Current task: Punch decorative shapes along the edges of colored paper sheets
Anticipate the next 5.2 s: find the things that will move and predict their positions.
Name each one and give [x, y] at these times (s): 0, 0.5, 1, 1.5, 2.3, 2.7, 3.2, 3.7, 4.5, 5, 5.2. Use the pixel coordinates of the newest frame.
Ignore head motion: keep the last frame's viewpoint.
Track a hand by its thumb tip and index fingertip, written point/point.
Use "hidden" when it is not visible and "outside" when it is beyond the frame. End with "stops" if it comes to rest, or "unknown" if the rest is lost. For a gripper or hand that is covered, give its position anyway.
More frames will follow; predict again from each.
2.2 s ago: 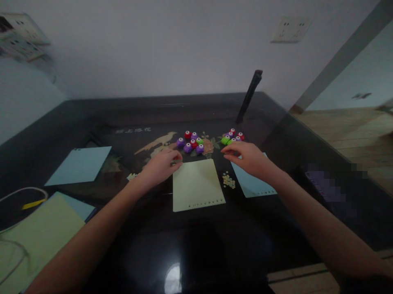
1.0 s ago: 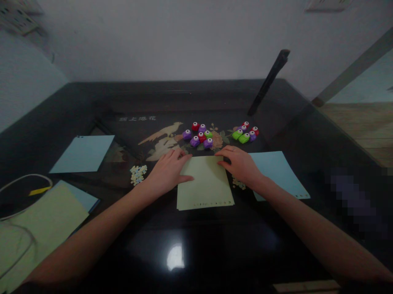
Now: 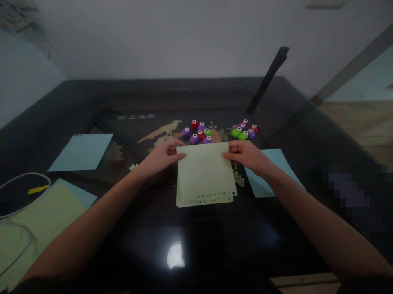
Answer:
light green paper sheet with punched edge: [205, 171] [216, 169] [214, 177] [214, 171] [212, 166] [212, 169] [204, 165] [200, 154] [218, 144] [224, 146] [223, 145]
purple craft punch: [194, 139] [194, 139] [194, 139] [194, 139] [194, 139] [194, 139] hidden hidden [255, 171] [251, 174] [252, 171]
left hand: [186, 155]/[186, 150] [199, 165]/[200, 167] [205, 187]/[206, 186] [207, 187]/[209, 180] [206, 184]/[207, 177] [207, 188]/[210, 176] [198, 183]/[201, 169] [194, 175]/[195, 168] [224, 165]/[226, 169] [228, 174]/[226, 176] [226, 172]/[225, 182]
right hand: [222, 156]/[221, 155] [228, 150]/[228, 150] [225, 155]/[225, 154] [227, 143]/[227, 149] [213, 133]/[209, 129] [205, 131]/[202, 129] [194, 138]/[194, 133] [203, 129]/[202, 126] [253, 172]/[248, 164] [248, 178]/[242, 168] [247, 179]/[244, 168]

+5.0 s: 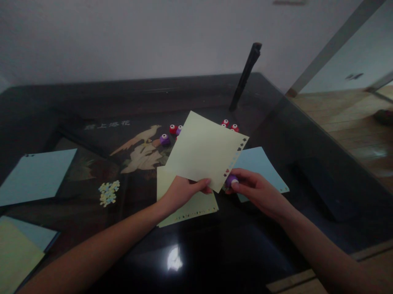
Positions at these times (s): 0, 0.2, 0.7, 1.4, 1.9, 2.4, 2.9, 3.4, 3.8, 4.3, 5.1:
left hand: [210, 181]/[208, 184] [209, 179]/[208, 190] [209, 180]/[209, 193] [210, 183]/[209, 197] stops
right hand: [230, 186]/[224, 173] [229, 186]/[227, 173] [229, 181]/[225, 173] [225, 186]/[224, 178] [222, 185]/[223, 180] stops

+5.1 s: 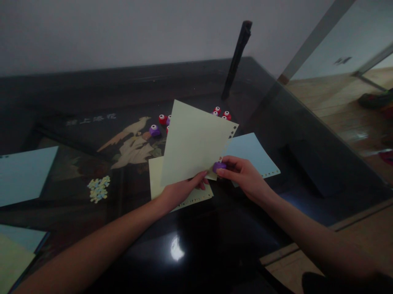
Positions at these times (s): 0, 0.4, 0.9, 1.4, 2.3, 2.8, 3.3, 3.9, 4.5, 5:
light green paper sheet with punched edge: [195, 143] [195, 143] [195, 142] [195, 141] [185, 138] [190, 134] [190, 133] [185, 133] [175, 133] [171, 129]
purple craft punch: [219, 167] [220, 167] [220, 167] [218, 166] [225, 161] [229, 160] [228, 160] [230, 158] [235, 146] [227, 127]
left hand: [205, 172]/[205, 187] [205, 172]/[203, 190] [204, 173]/[202, 190] [202, 170]/[202, 188] [198, 164]/[202, 179] [197, 161]/[208, 174] [197, 161]/[207, 172] [194, 158]/[205, 165] [190, 154]/[196, 157] [187, 153]/[192, 157]
right hand: [215, 172]/[214, 166] [215, 173]/[214, 166] [216, 171]/[214, 165] [215, 173]/[214, 163] [226, 158]/[220, 162] [231, 152]/[226, 163] [230, 153]/[220, 165] [232, 152]/[225, 159] [232, 148]/[229, 139] [224, 132]/[225, 127]

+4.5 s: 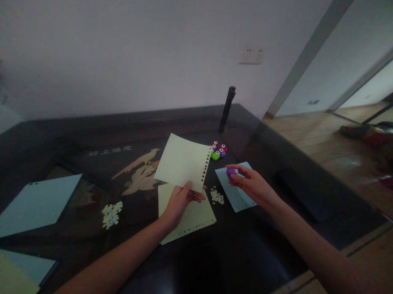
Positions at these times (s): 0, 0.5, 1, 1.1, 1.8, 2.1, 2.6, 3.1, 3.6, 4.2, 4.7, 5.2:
light green paper sheet with punched edge: [183, 163] [179, 162] [180, 163] [181, 162] [204, 171] [203, 169] [240, 174] [248, 183] [245, 184] stops
purple craft punch: [232, 173] [224, 157] [219, 156] [219, 156] hidden hidden hidden [219, 158] stops
left hand: [195, 181]/[200, 183] [193, 179]/[197, 183] [193, 179]/[197, 181] [194, 179]/[197, 182] [198, 192]/[199, 192] [183, 169]/[184, 171] [209, 162]/[212, 157] [220, 170]/[223, 167] [219, 170]/[222, 168] [217, 171]/[221, 169] [218, 171]/[221, 168] [229, 201]/[233, 194]
right hand: [229, 175]/[227, 167] [223, 161]/[223, 157] [218, 160]/[218, 154] [218, 160]/[219, 153] [219, 163]/[220, 160] [220, 164]/[221, 161] [254, 167]/[251, 159] [259, 178]/[256, 166] [258, 180]/[254, 169] [257, 181]/[252, 171] [257, 181]/[253, 171] [257, 175]/[254, 170]

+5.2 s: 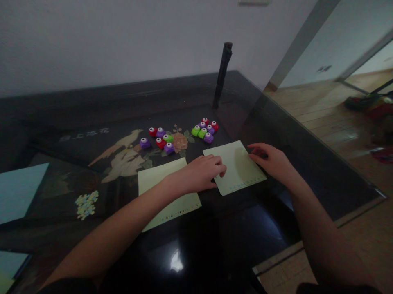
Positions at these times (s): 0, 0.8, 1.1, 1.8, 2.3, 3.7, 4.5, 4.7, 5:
light green paper sheet with punched edge: [233, 167] [233, 167] [233, 168] [208, 188] stops
light green paper sheet with punched edge: [173, 202] [173, 202] [173, 202] [173, 202] [173, 202] [162, 189] [161, 164] stops
left hand: [216, 184]/[221, 177] [219, 188]/[224, 180] [222, 178]/[226, 178] [151, 179]/[148, 167] [152, 185]/[150, 165] [143, 177]/[145, 173] [142, 173]/[144, 175] [140, 171]/[139, 176] [138, 169]/[138, 173]
right hand: [250, 156]/[247, 149] [249, 156]/[247, 150] [249, 156]/[247, 150] [195, 164]/[190, 157] [184, 179]/[176, 158] [180, 159]/[179, 156] stops

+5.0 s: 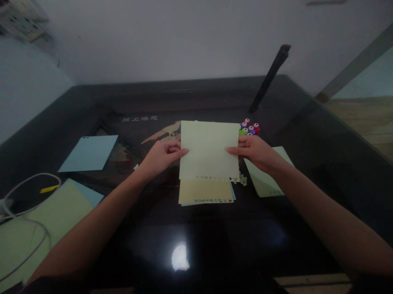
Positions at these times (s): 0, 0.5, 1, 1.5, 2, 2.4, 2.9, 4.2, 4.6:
light green paper sheet with punched edge: [209, 151] [210, 150] [213, 147] [264, 145] [266, 145] [272, 143] [270, 144] [285, 135] [286, 134]
purple craft punch: [188, 133] [188, 133] [188, 133] [188, 133] [188, 133] [187, 134] [188, 133] [236, 153] [237, 157]
left hand: [187, 152]/[185, 156] [189, 152]/[188, 154] [188, 147]/[187, 156] [196, 160]/[198, 164] [187, 138]/[188, 131] [189, 137]/[186, 130] [191, 135]/[188, 131] [240, 154]/[236, 150] [244, 160]/[239, 156]
right hand: [226, 151]/[223, 148] [224, 155]/[224, 154] [226, 154]/[225, 152] [271, 156]/[268, 155] [274, 156]/[271, 156] [278, 155]/[276, 155] [276, 155]/[277, 157] [282, 153]/[282, 149] [282, 155]/[283, 151]

